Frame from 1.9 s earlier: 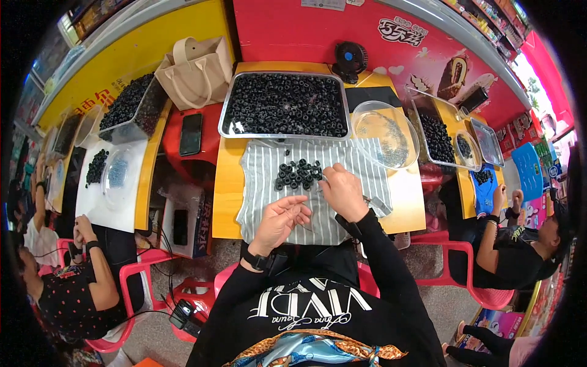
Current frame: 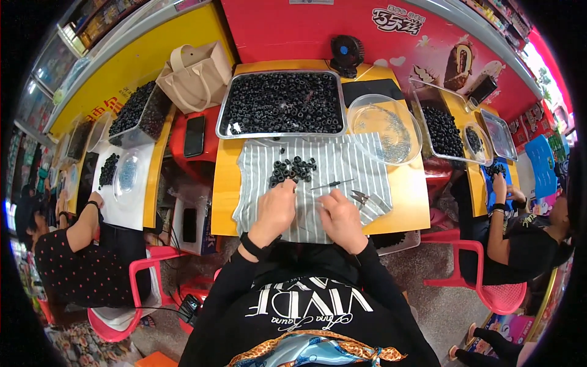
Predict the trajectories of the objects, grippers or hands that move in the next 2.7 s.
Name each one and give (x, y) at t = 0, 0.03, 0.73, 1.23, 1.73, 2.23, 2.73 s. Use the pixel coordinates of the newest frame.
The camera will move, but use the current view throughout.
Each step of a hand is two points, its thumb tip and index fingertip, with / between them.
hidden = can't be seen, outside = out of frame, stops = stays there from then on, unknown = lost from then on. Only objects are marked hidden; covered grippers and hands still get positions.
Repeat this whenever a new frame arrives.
small black plastic ring: (295, 181) (295, 181) (297, 208) stops
left hand: (293, 194)/(291, 186) (294, 195)/(292, 186) (295, 209)/(298, 201) (294, 213)/(295, 204) (296, 212)/(302, 203) (289, 209)/(298, 201) (291, 207)/(299, 200)
right hand: (322, 209)/(320, 203) (321, 206)/(319, 201) (319, 194)/(321, 193) (302, 215)/(304, 213) (300, 215)/(304, 213) (330, 192)/(333, 193) (328, 218)/(330, 213)

